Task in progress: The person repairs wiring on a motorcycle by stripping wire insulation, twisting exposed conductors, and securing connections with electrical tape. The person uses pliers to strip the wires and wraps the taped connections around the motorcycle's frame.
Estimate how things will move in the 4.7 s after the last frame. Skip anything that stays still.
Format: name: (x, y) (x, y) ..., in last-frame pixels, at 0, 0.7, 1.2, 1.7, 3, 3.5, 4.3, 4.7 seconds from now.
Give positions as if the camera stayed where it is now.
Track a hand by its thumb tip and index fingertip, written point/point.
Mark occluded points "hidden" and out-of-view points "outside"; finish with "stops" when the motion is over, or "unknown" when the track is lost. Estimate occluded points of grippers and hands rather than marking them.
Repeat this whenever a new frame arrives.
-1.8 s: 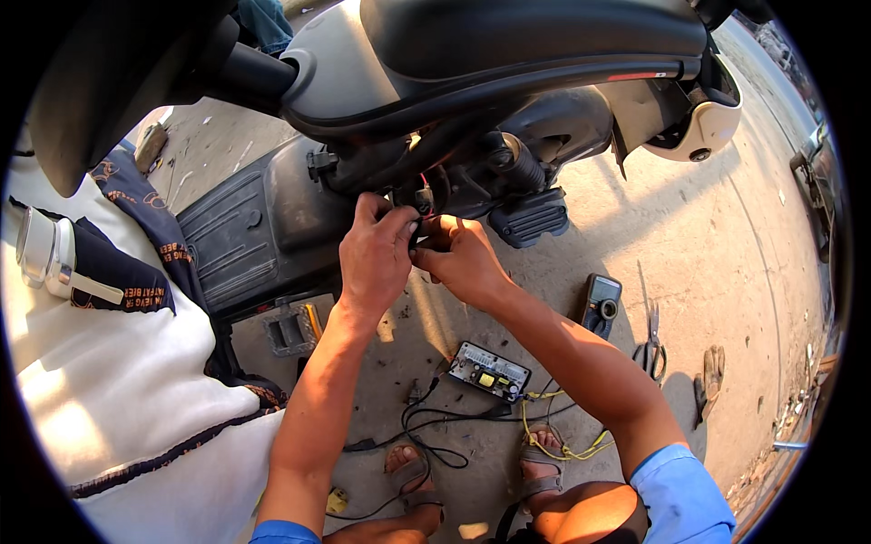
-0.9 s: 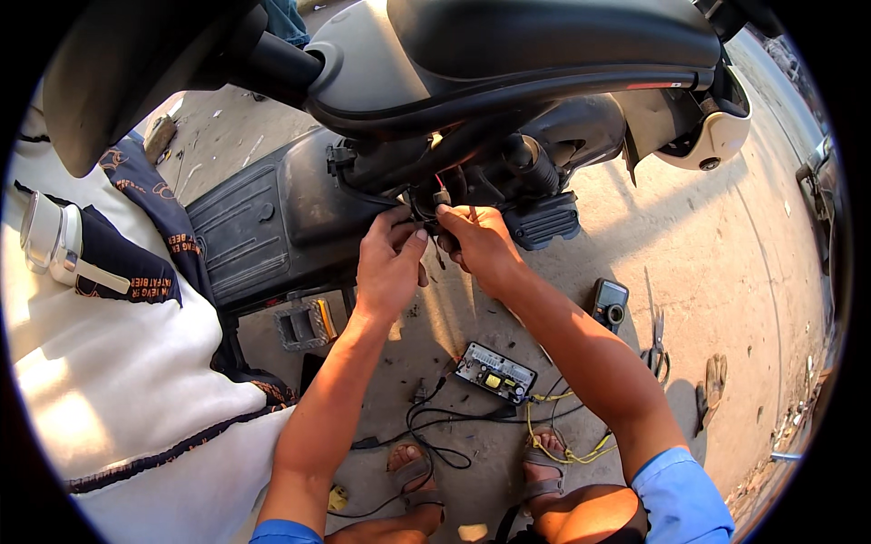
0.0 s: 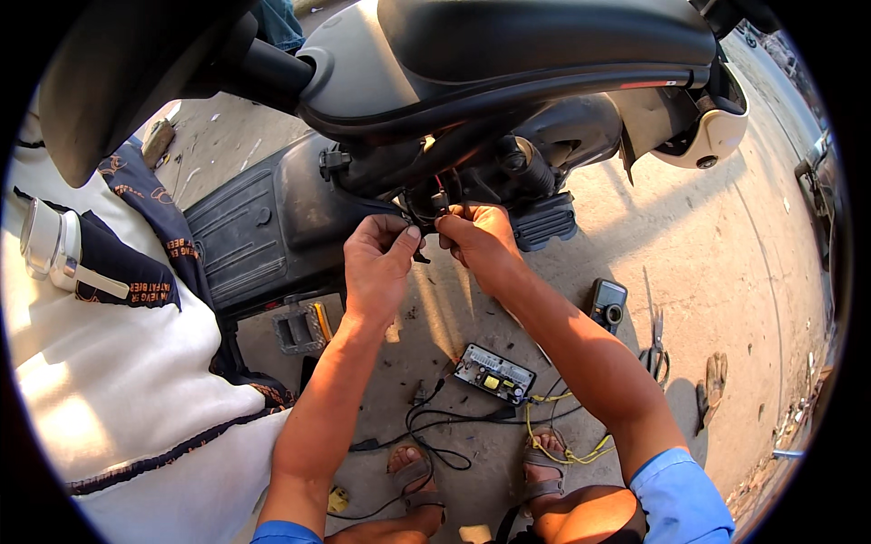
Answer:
left hand: (418, 229)/(409, 228) (410, 207)/(402, 209) (405, 218)/(413, 201) (418, 224)/(425, 237) (408, 227)/(415, 226) (405, 224)/(412, 224) (416, 236)/(420, 239) (415, 244)/(414, 247)
right hand: (437, 216)/(441, 227) (433, 218)/(435, 227) (435, 217)/(438, 228) (435, 216)/(441, 229) (432, 236)/(426, 228) (424, 231)/(425, 233) (434, 211)/(435, 236) (433, 212)/(437, 236)

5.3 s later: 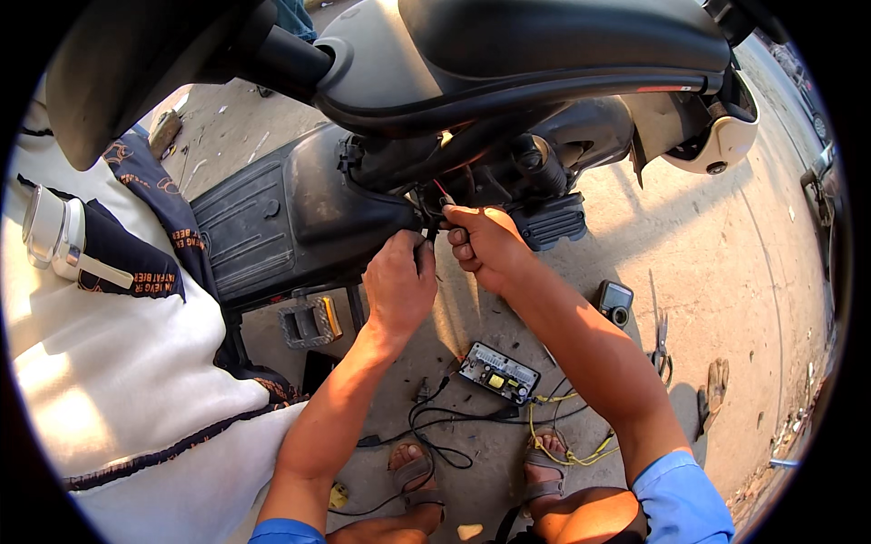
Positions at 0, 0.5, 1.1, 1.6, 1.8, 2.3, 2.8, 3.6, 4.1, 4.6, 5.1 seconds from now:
left hand: (425, 246)/(418, 247) (418, 238)/(418, 249) (419, 202)/(424, 225) (423, 204)/(432, 213) (420, 221)/(429, 205) (429, 243)/(434, 179) (424, 232)/(419, 192) (429, 228)/(437, 207) (423, 219)/(429, 208) (422, 233)/(433, 216) (425, 226)/(432, 211)
right hand: (445, 208)/(448, 226) (445, 218)/(448, 233) (448, 215)/(448, 221) (451, 217)/(451, 224) (451, 217)/(452, 222) (451, 212)/(453, 219) (454, 212)/(459, 226) (449, 224)/(439, 213) (442, 242)/(443, 254) (445, 231)/(455, 241) (448, 202)/(448, 221)

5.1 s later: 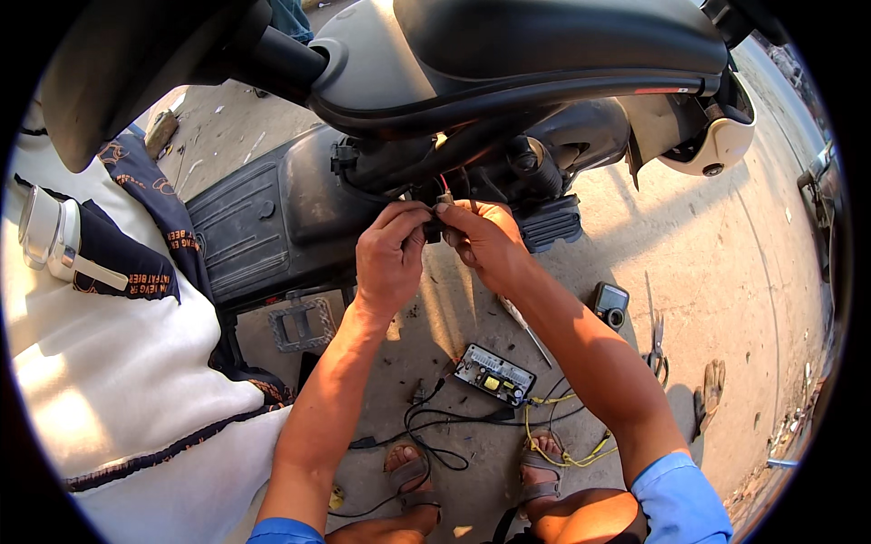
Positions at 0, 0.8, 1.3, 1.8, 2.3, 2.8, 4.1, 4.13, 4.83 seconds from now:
left hand: (420, 228)/(427, 213) (428, 208)/(427, 193) (423, 220)/(425, 212) (433, 225)/(436, 209) (429, 222)/(437, 211) (427, 226)/(432, 213) (429, 208)/(417, 207) (429, 208)/(417, 208) (440, 234)/(441, 209)
right hand: (443, 203)/(443, 223) (453, 206)/(454, 223) (460, 205)/(457, 218) (455, 200)/(458, 210) (442, 225)/(445, 230) (448, 234)/(452, 247) (459, 200)/(459, 217) stops

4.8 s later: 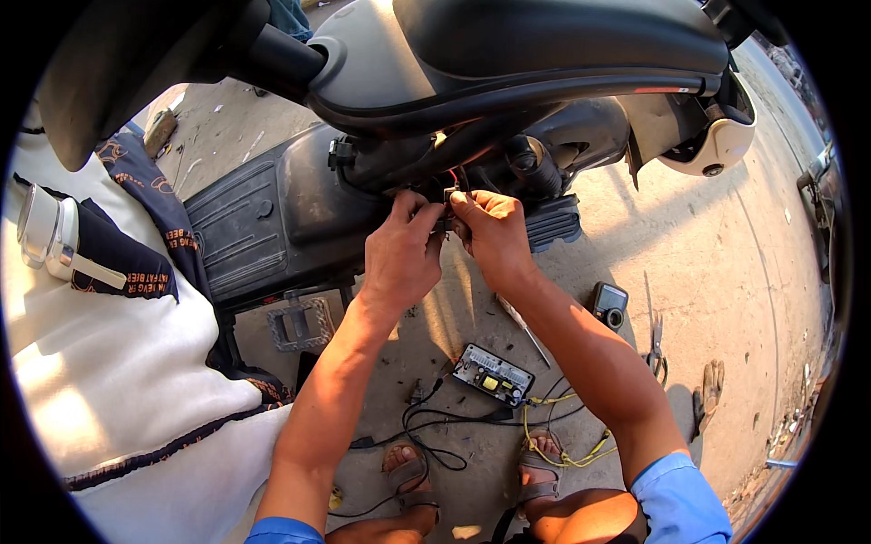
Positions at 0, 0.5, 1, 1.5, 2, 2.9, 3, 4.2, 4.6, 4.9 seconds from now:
left hand: (438, 234)/(438, 208) (439, 234)/(430, 213) (426, 221)/(426, 211) (427, 203)/(422, 191) (429, 229)/(434, 208) (422, 228)/(419, 219) (422, 229)/(420, 220) (422, 220)/(437, 224) (424, 219)/(432, 229) (422, 218)/(420, 232)

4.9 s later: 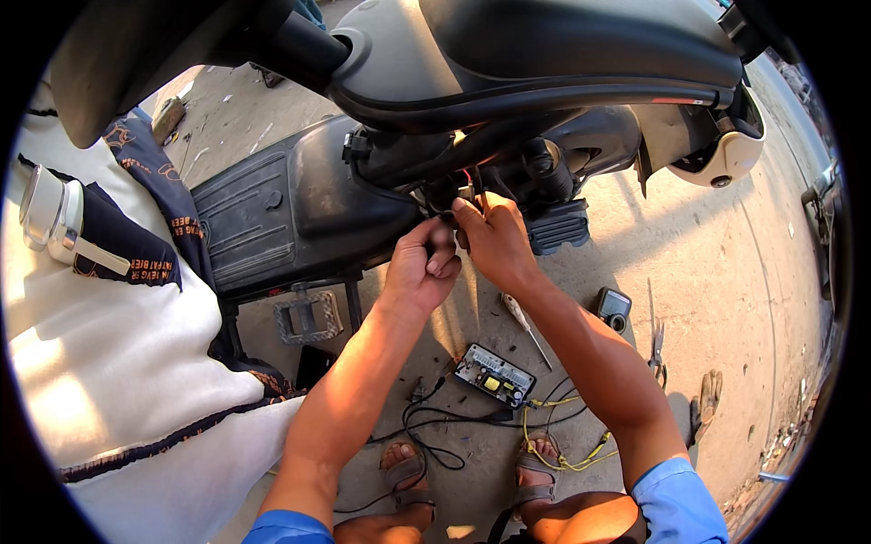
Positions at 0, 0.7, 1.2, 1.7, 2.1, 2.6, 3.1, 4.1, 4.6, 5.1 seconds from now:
black taped wire bundle: (446, 218) (446, 219) (447, 220) (449, 219) (451, 216) (452, 217) (455, 215) (434, 224) stops
left hand: (433, 216)/(431, 230) (435, 220)/(440, 232) (432, 217)/(444, 226) (445, 233)/(446, 217) (439, 222)/(442, 205) (437, 225)/(448, 203) (441, 213)/(440, 203) (425, 233)/(426, 226) (427, 234)/(431, 236) (425, 226)/(431, 240)
right hand: (457, 199)/(464, 227) (460, 210)/(475, 222) (459, 210)/(474, 224) (460, 206)/(470, 230) (460, 206)/(468, 228) (459, 203)/(465, 225) (482, 199)/(473, 215) (446, 241)/(440, 227) (452, 244)/(450, 237) (450, 250)/(449, 233)

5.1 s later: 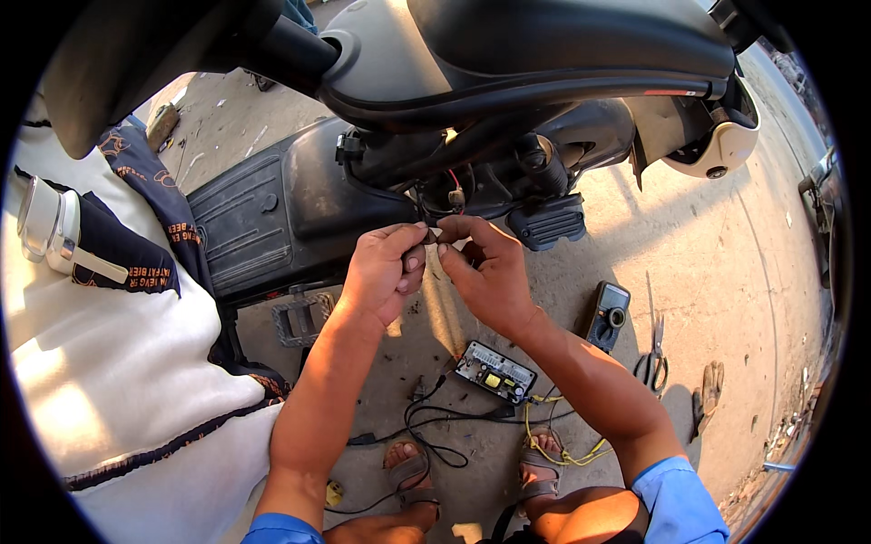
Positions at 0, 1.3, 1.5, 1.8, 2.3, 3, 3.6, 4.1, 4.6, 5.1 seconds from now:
black-handled scissors: (656, 351) (656, 351) (656, 351) (657, 355) (658, 361) (485, 277) (462, 266) (464, 259) stops
black taped wire bundle: (429, 228) (416, 189) (411, 188) (421, 193) (427, 196) (439, 199) (439, 198) (436, 192) stops
left hand: (420, 225)/(426, 239) (412, 198)/(423, 202) (413, 197)/(424, 201) (420, 199)/(429, 201) (426, 205)/(437, 207) (436, 205)/(441, 206) stops
right hand: (445, 248)/(444, 231) (626, 273)/(620, 290) (659, 322)/(654, 337) (647, 384)/(658, 378) (648, 375)/(653, 372) (488, 313)/(500, 292) (459, 295)/(480, 292) stops

